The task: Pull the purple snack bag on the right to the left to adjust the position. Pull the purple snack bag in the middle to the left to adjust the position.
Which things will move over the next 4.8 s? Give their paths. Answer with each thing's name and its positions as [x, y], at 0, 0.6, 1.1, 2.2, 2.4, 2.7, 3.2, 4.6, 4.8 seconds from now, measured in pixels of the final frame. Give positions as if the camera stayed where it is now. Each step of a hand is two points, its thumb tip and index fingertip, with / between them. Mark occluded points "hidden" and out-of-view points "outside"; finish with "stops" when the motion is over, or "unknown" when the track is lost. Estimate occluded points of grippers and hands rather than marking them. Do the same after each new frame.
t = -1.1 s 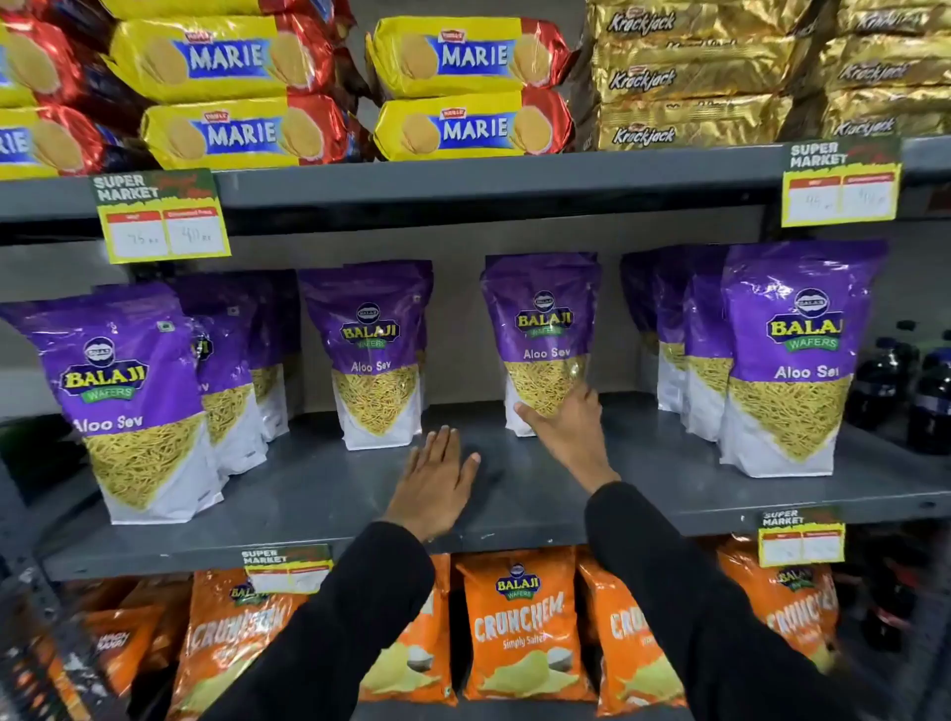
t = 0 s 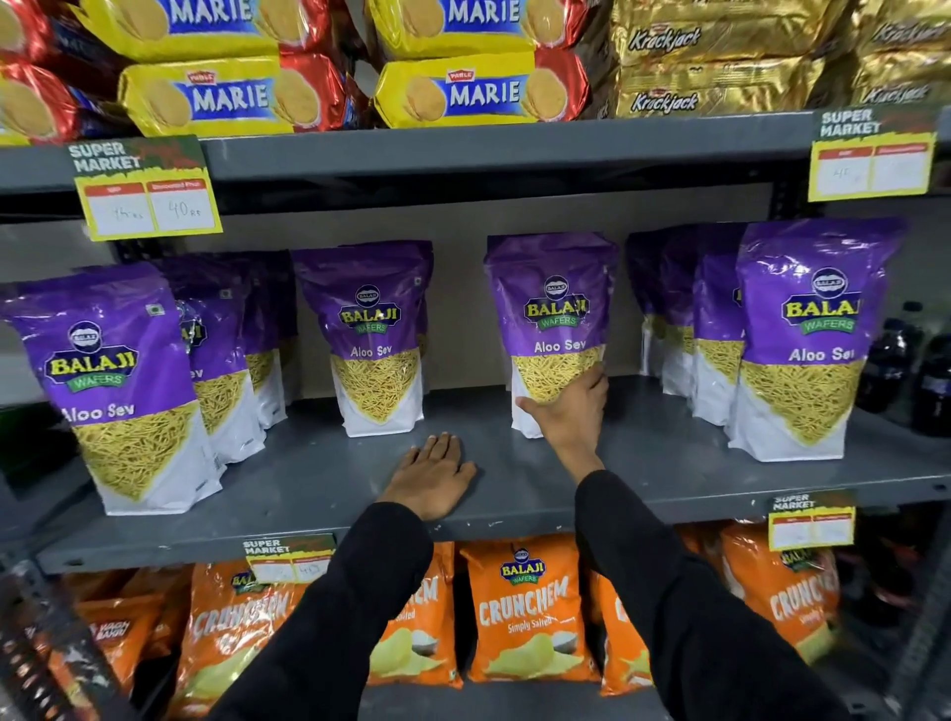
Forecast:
purple Balaji Aloo Sev bag: [554, 336] [583, 354] stops
purple Balaji Aloo Sev bag: [369, 340] [369, 340] [369, 340] [369, 340] [369, 340] [368, 338] [375, 338] [352, 382] [349, 385]
left hand: [470, 462]/[455, 434] [470, 461]/[455, 435] [467, 462]/[456, 441] [412, 478]/[413, 441] [325, 465]/[329, 447] [302, 468]/[306, 443] [302, 465]/[309, 442] [295, 472]/[299, 461] [299, 472]/[305, 453]
right hand: [514, 404]/[601, 371] [536, 430]/[640, 391] [536, 431]/[643, 398] [457, 480]/[475, 455] [367, 438]/[408, 412] [329, 412]/[415, 382] [333, 413]/[421, 379] [289, 483]/[406, 426] [285, 490]/[405, 432]

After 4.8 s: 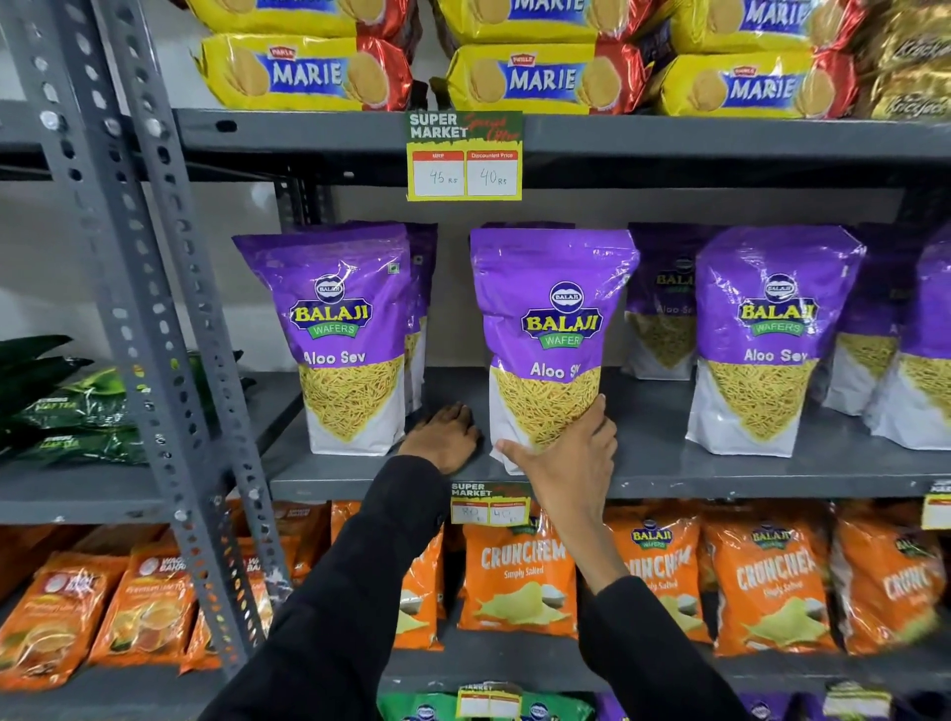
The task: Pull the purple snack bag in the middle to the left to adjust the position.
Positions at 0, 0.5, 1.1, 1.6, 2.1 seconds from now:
right hand: [496, 441]/[600, 397] [498, 448]/[607, 400] [498, 427]/[596, 385] [497, 422]/[589, 379] [499, 421]/[590, 376]

